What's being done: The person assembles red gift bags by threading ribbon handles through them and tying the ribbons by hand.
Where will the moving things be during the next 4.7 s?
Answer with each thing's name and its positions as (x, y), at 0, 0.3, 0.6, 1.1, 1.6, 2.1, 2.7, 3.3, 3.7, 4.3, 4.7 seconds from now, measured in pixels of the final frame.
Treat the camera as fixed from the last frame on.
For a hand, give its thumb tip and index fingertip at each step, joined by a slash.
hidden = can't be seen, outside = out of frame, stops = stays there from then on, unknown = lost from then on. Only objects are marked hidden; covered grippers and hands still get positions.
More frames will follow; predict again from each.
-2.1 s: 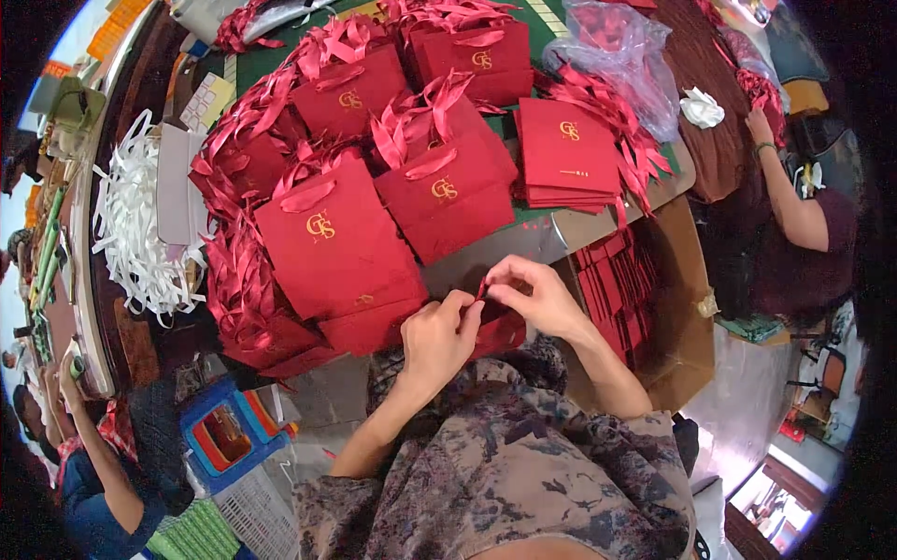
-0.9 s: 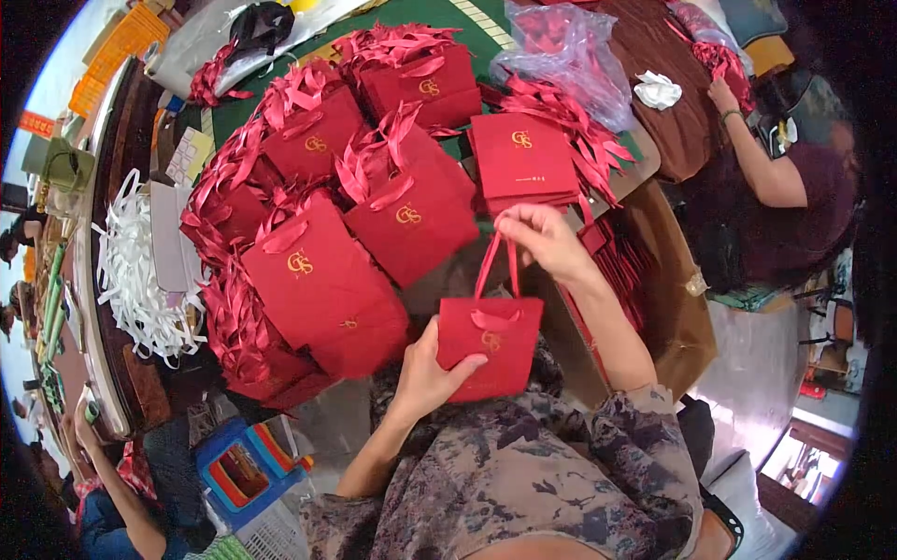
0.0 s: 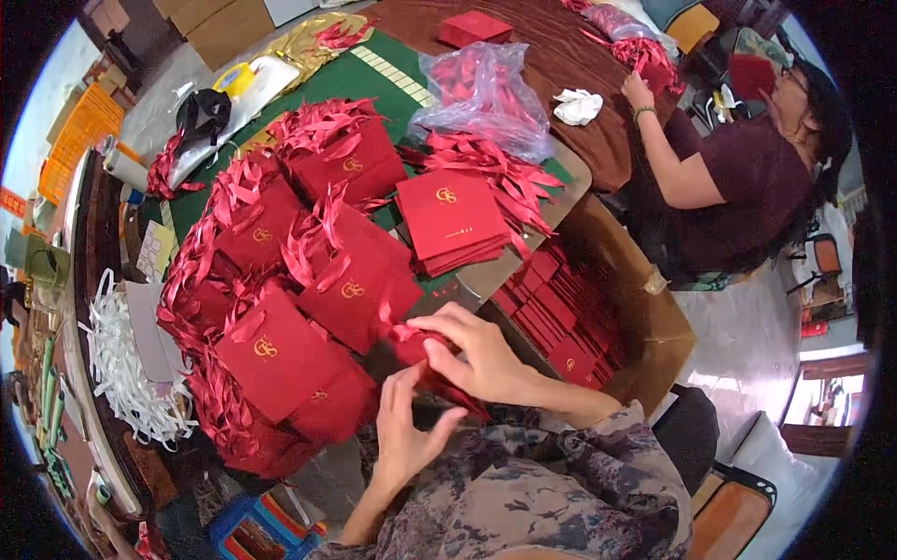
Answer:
red satin ribbon: (405, 333) (407, 311) (409, 313) (412, 310) (420, 308) (428, 310) hidden hidden (417, 330) (409, 346) (417, 337)
red satin ribbon: hidden hidden (520, 254) (528, 278) (480, 288) (480, 296) (475, 288) (470, 295) (465, 327) (492, 349) (459, 359)
left hand: (453, 401)/(419, 366) (430, 357)/(415, 328) (430, 355)/(417, 325) (433, 347)/(421, 321) (432, 342)/(426, 321) (431, 338)/(428, 324) (430, 340)/(429, 322) (440, 342)/(436, 323) (450, 354)/(437, 344) (445, 362)/(436, 358) (445, 371)/(448, 363)
right hand: (427, 349)/(415, 321) (438, 322)/(428, 311) (505, 297)/(516, 288) (506, 304)/(509, 298) (453, 326)/(454, 319) (452, 329)/(456, 322) (448, 334)/(452, 325) (452, 334)/(451, 322) (498, 299)/(482, 297) (507, 329)/(508, 320) (460, 351)/(445, 347)

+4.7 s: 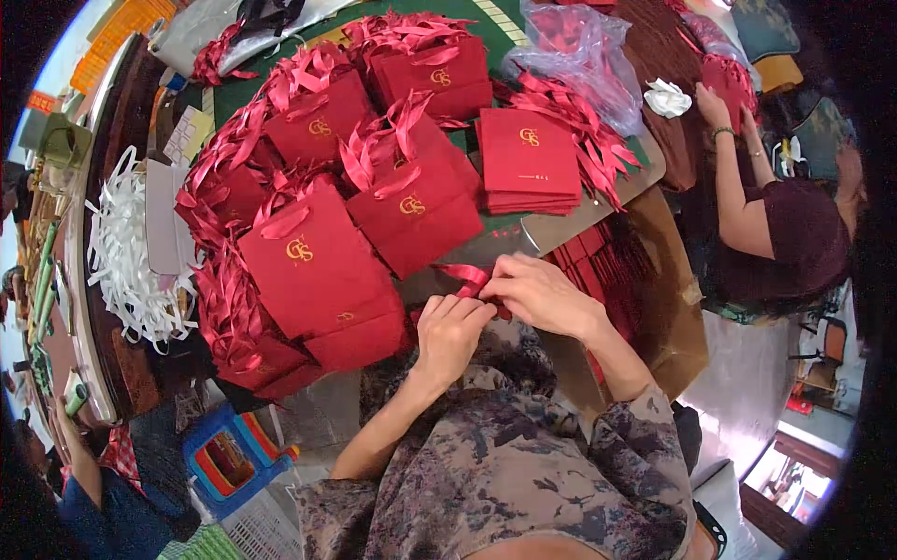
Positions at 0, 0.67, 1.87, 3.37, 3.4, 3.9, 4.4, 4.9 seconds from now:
red satin ribbon: (464, 274) (474, 276) (453, 255) hidden hidden (469, 255) (478, 250) (482, 251)
red satin ribbon: (502, 308) (500, 316) (484, 288) (474, 278) (473, 279) (501, 265) (534, 282) (538, 282)
left hand: (485, 318)/(490, 309) (495, 335)/(503, 326) (475, 290)/(466, 283) (470, 287)/(469, 273) (469, 288)/(467, 273) (458, 303)/(455, 285) (456, 299)/(455, 279) (457, 294)/(460, 288)
right hand: (504, 300)/(490, 292) (503, 315)/(502, 307) (493, 294)/(509, 277) (494, 290)/(488, 275) (492, 289)/(486, 272) (510, 273)/(514, 268) (488, 293)/(477, 274) (483, 297)/(483, 289)

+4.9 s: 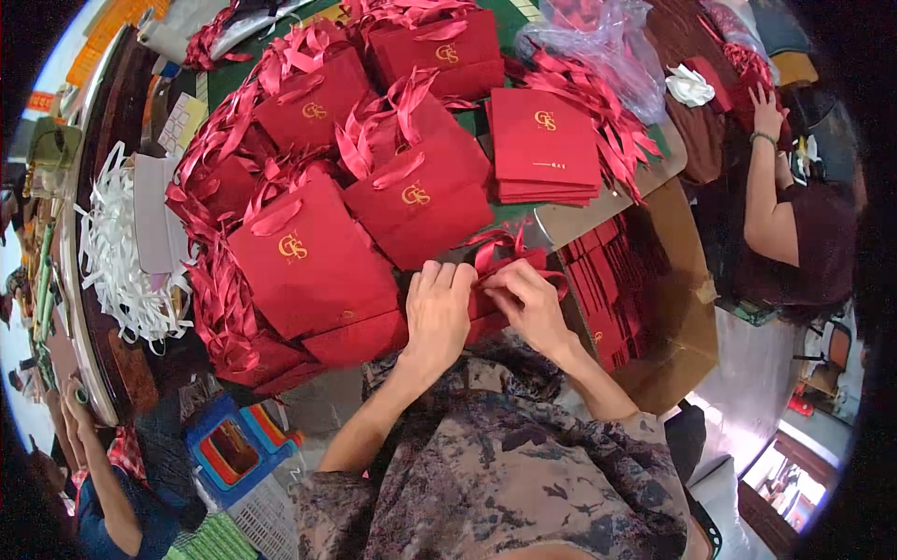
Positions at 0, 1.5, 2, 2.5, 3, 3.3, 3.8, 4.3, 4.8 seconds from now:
red gift bag with gold logo: (492, 300) (498, 287) (490, 293) (491, 288) (499, 301) (500, 294) (495, 299) (496, 294) (502, 285)
red satin ribbon: (551, 277) (554, 279) (538, 294) (522, 309) (503, 317) (498, 306) (490, 308) (502, 319) (523, 271)
left hand: (465, 288)/(468, 281) (465, 287)/(465, 279) (469, 292)/(472, 282) (474, 306)/(485, 293) (474, 282)/(462, 267) (466, 271)/(459, 269) (465, 269)/(460, 269) (476, 275)/(473, 272) (490, 298)/(467, 259)
right hand: (492, 292)/(492, 283) (489, 291)/(492, 281) (494, 282)/(496, 273) (491, 284)/(494, 277) (470, 249)/(471, 249) (516, 237)/(514, 232) (494, 256)/(495, 243) (490, 265)/(486, 258) (534, 219)/(530, 218)

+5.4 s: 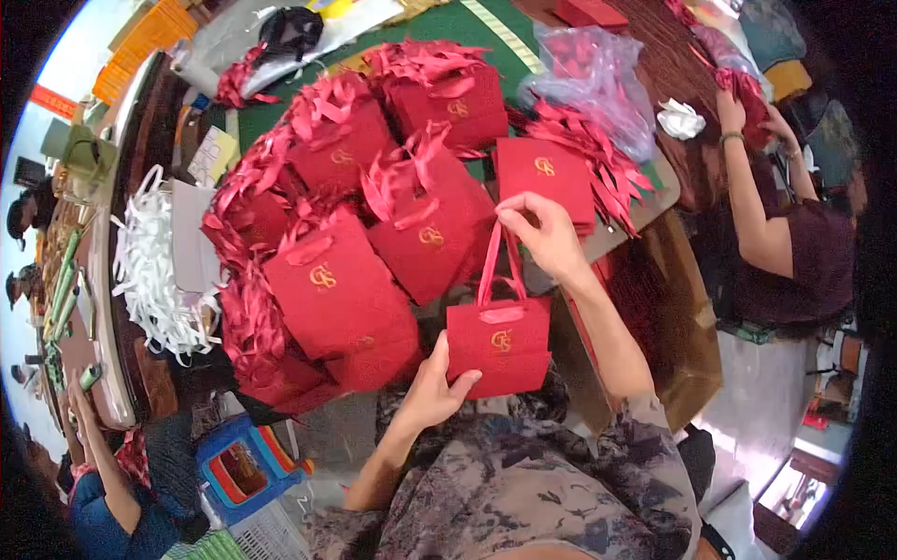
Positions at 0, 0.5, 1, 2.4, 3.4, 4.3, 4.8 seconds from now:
red gift bag with gold logo: (498, 347) (458, 238) (440, 243) stops
red gift bag with gold logo: (545, 176) (545, 176) (545, 176) (501, 304) (496, 316) stops
red satin ribbon: (499, 255) (437, 174) (424, 182) hidden hidden hidden hidden
left hand: (479, 368)/(459, 320) (453, 284)/(400, 244) (476, 323)/(463, 277) (476, 333)/(470, 314) (480, 353)/(474, 333) stops
right hand: (506, 213)/(505, 204) (502, 209)/(500, 186) (474, 224)/(482, 190) (606, 246)/(619, 234) (619, 288)/(617, 280) (621, 317)/(641, 291) (568, 253)/(591, 230)

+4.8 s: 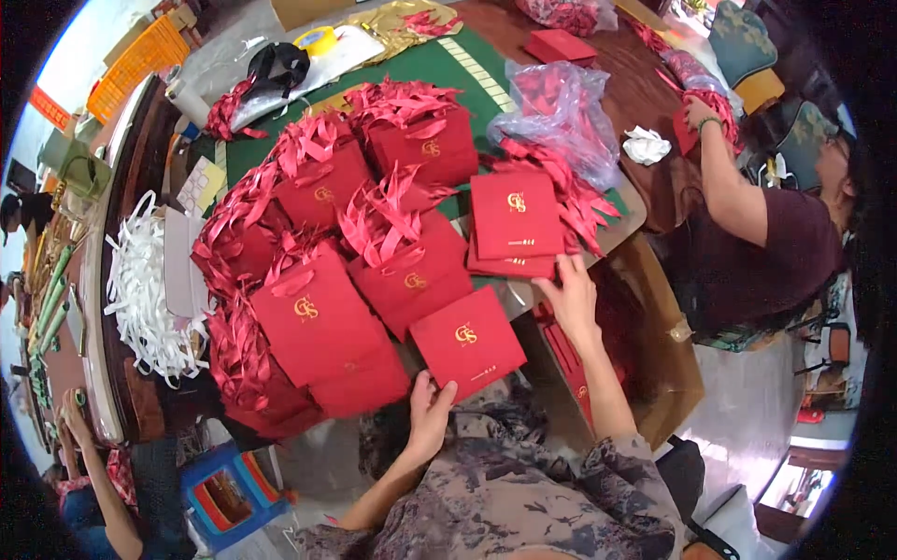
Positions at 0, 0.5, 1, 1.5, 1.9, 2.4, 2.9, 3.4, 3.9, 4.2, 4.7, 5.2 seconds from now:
red gift bag with gold logo: (467, 344) (470, 347) (476, 352) (475, 350) (473, 350) (471, 350) (475, 358) (481, 366) (483, 385) (492, 383) (474, 383) (470, 370)
red satin ribbon: hidden hidden hidden (487, 318) (478, 320) (468, 323) (469, 335) (471, 347) (472, 359) (477, 348) (467, 351) (529, 344)
left hand: (451, 382)/(444, 365) (454, 390)/(437, 365) (461, 348)/(451, 316) (460, 347)/(454, 326) (457, 333)/(457, 317) (457, 333)/(460, 324) (468, 344)/(465, 338) (479, 363)/(476, 361) (480, 366)/(473, 358) (483, 369)/(474, 364) (470, 349)/(462, 342) (460, 339)/(452, 333)
right hand: (536, 281)/(558, 257) (495, 321)/(504, 313) (488, 333)/(492, 322) (486, 332)/(496, 308) (483, 327)/(486, 319) (478, 329)/(484, 323) (482, 344)/(484, 333) (482, 354)/(479, 348) (474, 352)/(473, 349) (467, 328)/(469, 326) (480, 361)/(491, 350) (582, 349)/(581, 357)

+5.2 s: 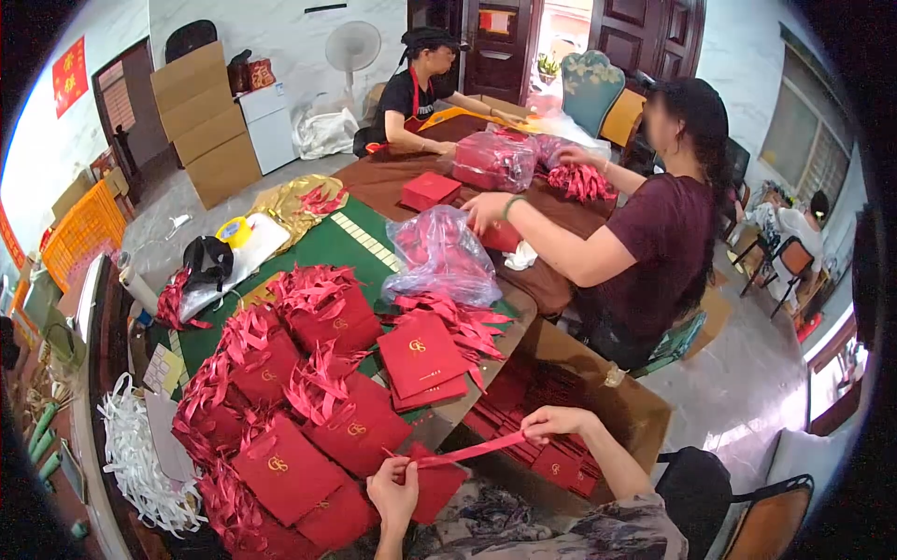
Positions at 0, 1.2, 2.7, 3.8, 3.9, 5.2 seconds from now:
red gift bag with gold logo: (428, 484) (429, 484) (430, 469) (426, 463) (425, 462) (440, 472)
red satin ribbon: (474, 449) (419, 461) (405, 441) (413, 442) (413, 442) (446, 471)
right hand: (524, 435)/(527, 441) (425, 459)/(422, 453) (428, 459)/(427, 455) (417, 469)/(416, 455) (417, 467)/(416, 453) (422, 431)/(423, 424)

